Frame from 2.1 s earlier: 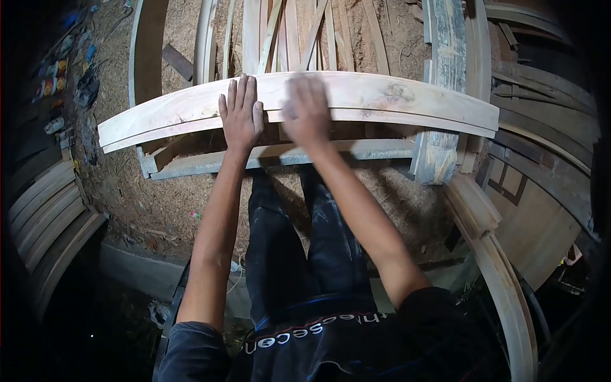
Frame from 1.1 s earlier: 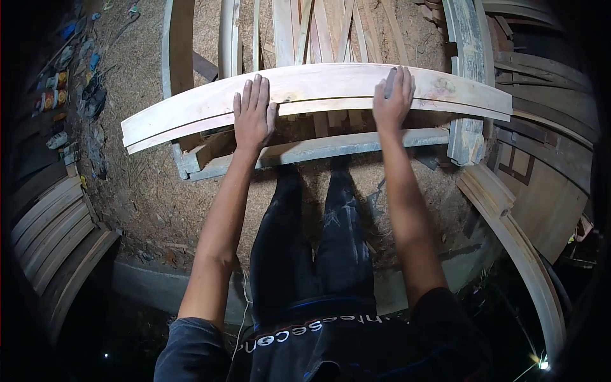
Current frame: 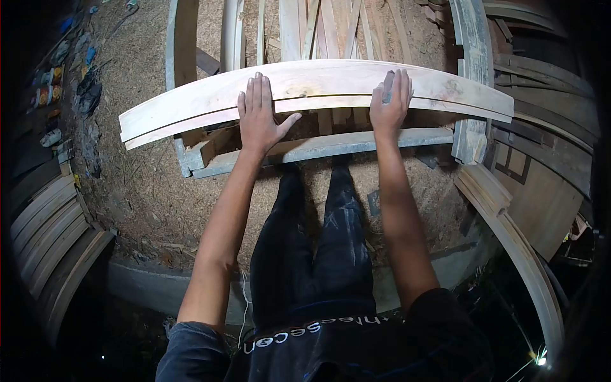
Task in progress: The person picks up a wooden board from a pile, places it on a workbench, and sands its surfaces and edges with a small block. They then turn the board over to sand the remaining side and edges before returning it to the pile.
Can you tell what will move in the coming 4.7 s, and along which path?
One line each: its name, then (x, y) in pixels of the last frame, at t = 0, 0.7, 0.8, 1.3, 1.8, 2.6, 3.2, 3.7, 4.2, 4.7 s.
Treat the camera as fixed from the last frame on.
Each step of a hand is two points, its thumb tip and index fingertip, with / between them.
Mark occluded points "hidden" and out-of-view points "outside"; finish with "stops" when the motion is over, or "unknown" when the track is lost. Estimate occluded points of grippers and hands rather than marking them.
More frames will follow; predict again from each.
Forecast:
small gray sanding block: (390, 88) (350, 112) (308, 117) (390, 94) (382, 83) (358, 80) (335, 66) (337, 69) (287, 80) (200, 105)
left hand: (294, 112)/(265, 79) (282, 117)/(263, 78) stops
right hand: (375, 87)/(386, 70) (339, 111)/(353, 91) (296, 121)/(301, 98) (381, 92)/(394, 75) (371, 79)/(379, 60) (350, 70)/(363, 53) (324, 63)/(336, 42) (326, 69)/(338, 49) (277, 78)/(286, 58) (193, 110)/(188, 89)

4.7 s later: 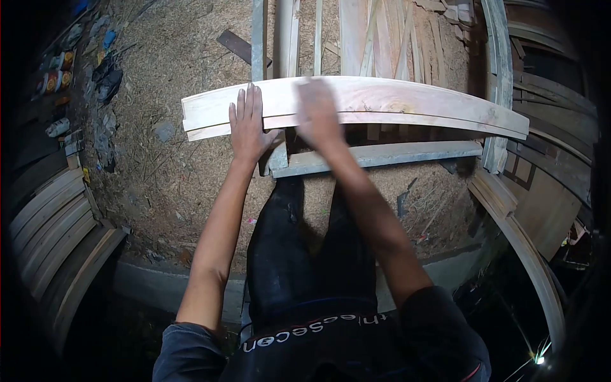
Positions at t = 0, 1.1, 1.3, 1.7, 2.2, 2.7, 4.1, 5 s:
small gray sanding block: (310, 103) (254, 107) (321, 100) (235, 113) (245, 110) (244, 102) (227, 127) (242, 139)
left hand: (277, 131)/(256, 89) (248, 128)/(227, 94) (246, 134)/(220, 94) (244, 128)/(216, 95) (243, 126)/(211, 96) (216, 137)/(187, 104) (173, 129)/(185, 112) (202, 127)/(188, 107)
right hand: (300, 107)/(298, 84) (243, 117)/(242, 93) (311, 99)/(316, 76) (232, 124)/(229, 102) (236, 117)/(234, 90) (235, 98)/(239, 74) (221, 134)/(219, 113) (232, 140)/(234, 119)

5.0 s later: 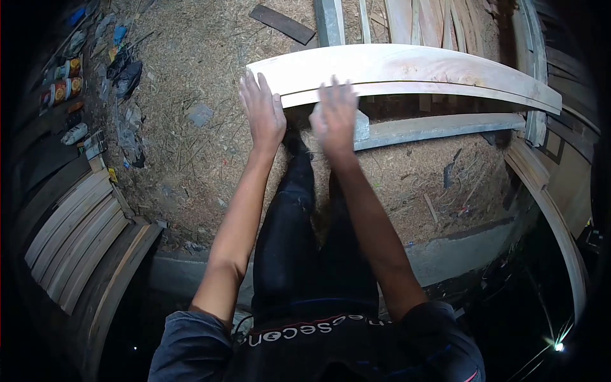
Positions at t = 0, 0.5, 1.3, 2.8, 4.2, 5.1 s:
long curved pale wooden board: (443, 71) (443, 71) (443, 71) (444, 74) (463, 51) (464, 51)
small gray sanding block: (331, 107) (385, 104) (412, 50) (433, 50) (463, 49) (362, 49)
left hand: (277, 95)/(258, 73) (329, 103)/(304, 77) (352, 74)/(321, 44) (410, 81)/(367, 52) (399, 62)/(384, 34) (326, 70)/(307, 23)
right hand: (318, 109)/(322, 84) (372, 105)/(382, 81) (404, 54)/(414, 30) (428, 74)/(417, 34) (454, 47)/(463, 30) (359, 50)/(368, 20)

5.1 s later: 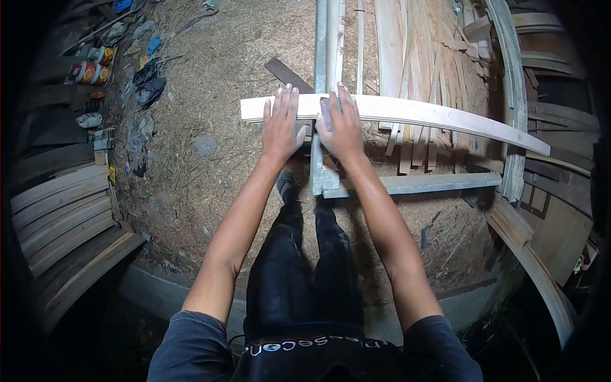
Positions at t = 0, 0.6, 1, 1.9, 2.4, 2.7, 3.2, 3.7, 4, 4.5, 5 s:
long curved pale wooden board: (428, 114) (404, 108) (397, 107) (396, 105) (409, 107) (417, 110) (414, 111) (410, 110) (412, 110) (427, 112) (448, 115)
small gray sanding block: (331, 113) (262, 105) (252, 109) (294, 106) (344, 107) (345, 120) (327, 132) (291, 128) (334, 111) (365, 114) (414, 117)
left hand: (306, 126)/(296, 88) (262, 129)/(243, 96) (254, 130)/(231, 95) (263, 133)/(244, 98) (278, 129)/(258, 92) (274, 131)/(260, 92) (255, 135)/(257, 91) (258, 136)/(263, 95) (267, 133)/(262, 96) (308, 133)/(291, 93) (366, 131)/(354, 93)
right hand: (329, 113)/(338, 89) (259, 112)/(257, 89) (242, 119)/(244, 98) (285, 105)/(292, 84) (334, 100)/(344, 84) (332, 119)/(341, 98) (312, 131)/(322, 112) (275, 131)/(283, 111) (323, 107)/(330, 88) (354, 115)/(358, 93) (403, 118)/(408, 100)

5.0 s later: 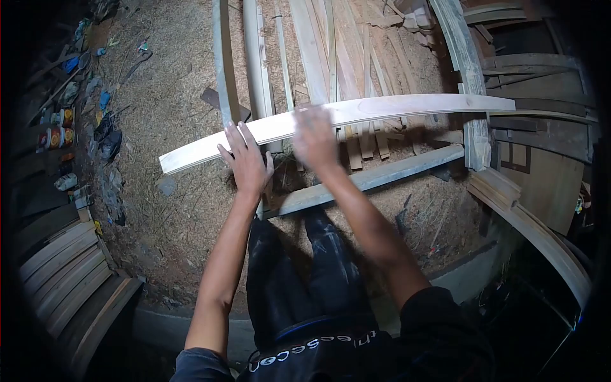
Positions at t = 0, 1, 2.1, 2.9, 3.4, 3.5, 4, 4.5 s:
long curved pale wooden board: (347, 112) (350, 111) (393, 105) (410, 105) (415, 104) (416, 104) (433, 102) (452, 102)
small gray sanding block: (309, 126) (366, 113) (443, 105) (460, 107) (464, 108) (459, 106) (480, 104) (492, 106)
left hand: (268, 154)/(240, 124) (339, 135)/(333, 97) (395, 121)/(401, 89) (428, 115)/(432, 88) (432, 114)/(437, 87) (434, 115)/(435, 88) (452, 113)/(455, 87) (469, 113)/(471, 88)
right hand: (298, 131)/(298, 110) (360, 115)/(359, 98) (436, 103)/(438, 89) (455, 101)/(458, 90) (459, 105)/(461, 93) (453, 108)/(454, 94) (476, 102)/(478, 90) (488, 104)/(490, 94)

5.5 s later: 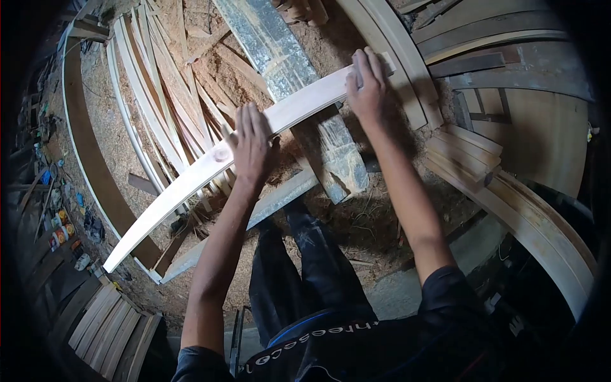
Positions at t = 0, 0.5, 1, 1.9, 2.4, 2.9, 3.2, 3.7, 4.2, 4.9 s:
long curved pale wooden board: (201, 171) (199, 175) (206, 172) (217, 168) (230, 175) (229, 184) stops
small gray sanding block: (362, 74) (384, 63) (387, 57) (263, 145) (283, 165) (273, 164) (258, 168) (272, 154) (318, 121) (378, 89)
left hand: (271, 139)/(250, 104) (322, 106)/(310, 70) (286, 134)/(272, 94) (253, 180)/(236, 151) (251, 186)/(248, 169) (257, 198)/(234, 157) (255, 196)/(232, 157) (276, 188)/(235, 155) (319, 150)/(286, 118) (327, 156)/(290, 119)
right hand: (353, 72)/(358, 51) (375, 63)/(382, 43) (380, 50)/(388, 38) (271, 162)/(248, 138) (278, 175)/(267, 167) (267, 187)/(257, 165) (254, 176)/(247, 161) (265, 157)/(260, 139) (310, 124)/(308, 105) (371, 88)/(373, 71)

